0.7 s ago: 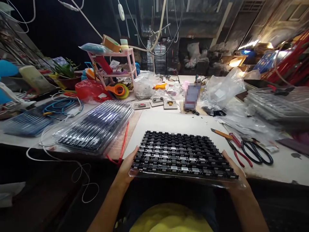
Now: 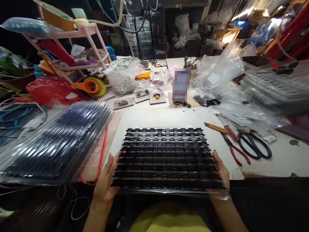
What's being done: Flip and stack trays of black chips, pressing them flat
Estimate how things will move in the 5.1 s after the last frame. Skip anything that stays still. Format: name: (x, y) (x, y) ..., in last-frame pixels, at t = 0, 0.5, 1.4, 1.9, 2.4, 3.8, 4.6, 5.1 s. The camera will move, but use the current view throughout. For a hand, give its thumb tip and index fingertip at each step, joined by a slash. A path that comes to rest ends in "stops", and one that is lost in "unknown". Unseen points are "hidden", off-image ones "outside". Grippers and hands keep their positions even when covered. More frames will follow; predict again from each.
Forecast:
clear tray of black chips: (165, 160) (165, 158) (169, 159) (171, 157) (166, 153) (159, 146) (163, 147) (163, 146)
left hand: (113, 156)/(124, 146) (125, 160)/(124, 146) (125, 159)/(129, 145) (126, 158)/(128, 150) (120, 156)/(125, 147) (121, 159)/(118, 146) (122, 159)/(122, 144) (118, 162)/(118, 147)
right hand: (211, 153)/(206, 149) (210, 150)/(206, 147) (213, 150)/(204, 147) (211, 149)/(203, 147) (208, 147)/(197, 143) (203, 148)/(198, 140) (206, 151)/(201, 142) (204, 151)/(197, 142)

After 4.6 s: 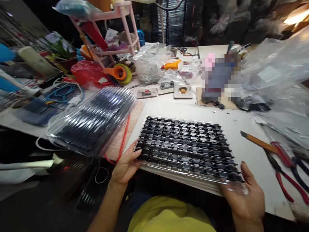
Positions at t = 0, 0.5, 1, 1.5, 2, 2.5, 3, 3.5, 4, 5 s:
clear tray of black chips: (185, 148) (186, 146) (184, 145) (183, 144) (181, 142) (177, 139) (178, 137) (182, 138) (185, 138) (185, 137)
left hand: (141, 149)/(142, 134) (138, 151)/(138, 136) (137, 151)/(138, 135) (139, 150)/(139, 135) (139, 150)/(139, 135) (128, 146)/(134, 135) (132, 147)/(137, 136) (133, 146)/(139, 141) (135, 148)/(141, 149) (134, 146)/(138, 150)
right hand: (238, 165)/(233, 153) (234, 165)/(227, 152) (236, 163)/(224, 153) (238, 164)/(230, 153) (239, 162)/(228, 152) (236, 166)/(229, 154) (240, 166)/(234, 158) (241, 166)/(237, 162) (245, 168)/(233, 168) (249, 169)/(234, 168)

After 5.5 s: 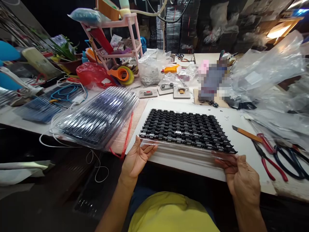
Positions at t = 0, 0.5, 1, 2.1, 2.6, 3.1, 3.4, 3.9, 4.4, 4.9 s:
clear tray of black chips: (184, 130) (183, 129) (180, 128) (172, 146) (174, 140) (177, 140) (180, 137) stops
left hand: (140, 137)/(143, 141) (139, 137)/(145, 137) (138, 135)/(147, 129) (149, 142)/(144, 131) (181, 115)/(177, 109) (132, 133)/(130, 127) (143, 127)/(142, 122) (145, 129)/(143, 124) (145, 132)/(143, 127) (145, 132)/(142, 126)
right hand: (241, 154)/(227, 153) (237, 156)/(227, 153) (241, 154)/(229, 152) (209, 141)/(202, 139) (160, 179)/(153, 165) (233, 144)/(228, 140) (230, 146)/(226, 143) (233, 146)/(227, 142) (230, 146)/(225, 140) (229, 145)/(224, 140)

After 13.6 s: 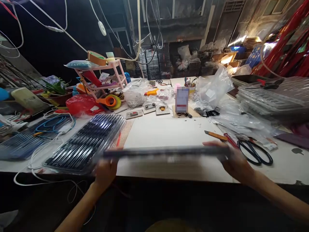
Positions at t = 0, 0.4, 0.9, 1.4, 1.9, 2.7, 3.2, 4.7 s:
clear tray of black chips: (167, 153) (164, 153) (160, 151) stops
clear ribbed plastic tray: (167, 152) (164, 152) (160, 148) (160, 148) (162, 152) (201, 120) (172, 124) (160, 150)
left hand: (116, 154)/(122, 150) (132, 143)/(130, 144) (131, 149)/(132, 142) (127, 153)/(130, 146) (125, 159)/(130, 150) (119, 152)/(122, 147) (137, 138)/(139, 134) (120, 164)/(122, 158)
right hand: (217, 154)/(207, 144) (189, 138)/(192, 143) (174, 158)/(169, 146) (180, 150)/(178, 139) (191, 143)/(191, 138) (226, 141)/(222, 133) (232, 124)/(226, 115) (199, 156)/(200, 148)

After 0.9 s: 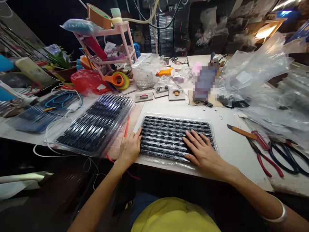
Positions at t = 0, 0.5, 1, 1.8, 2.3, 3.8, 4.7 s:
clear ribbed plastic tray: (174, 137) (174, 137) (176, 143) (232, 111) (201, 115) (176, 142) (176, 142)
left hand: (141, 135)/(141, 128) (137, 139)/(139, 132) (136, 145)/(140, 136) (129, 138)/(132, 132) (153, 128)/(154, 122) (130, 151)/(131, 144) (166, 143)/(161, 127)
right hand: (189, 151)/(184, 138) (198, 144)/(196, 131) (213, 138)/(211, 132) (267, 143)/(261, 131) (302, 125)/(292, 111) (222, 155)/(221, 144) (181, 150)/(182, 131)

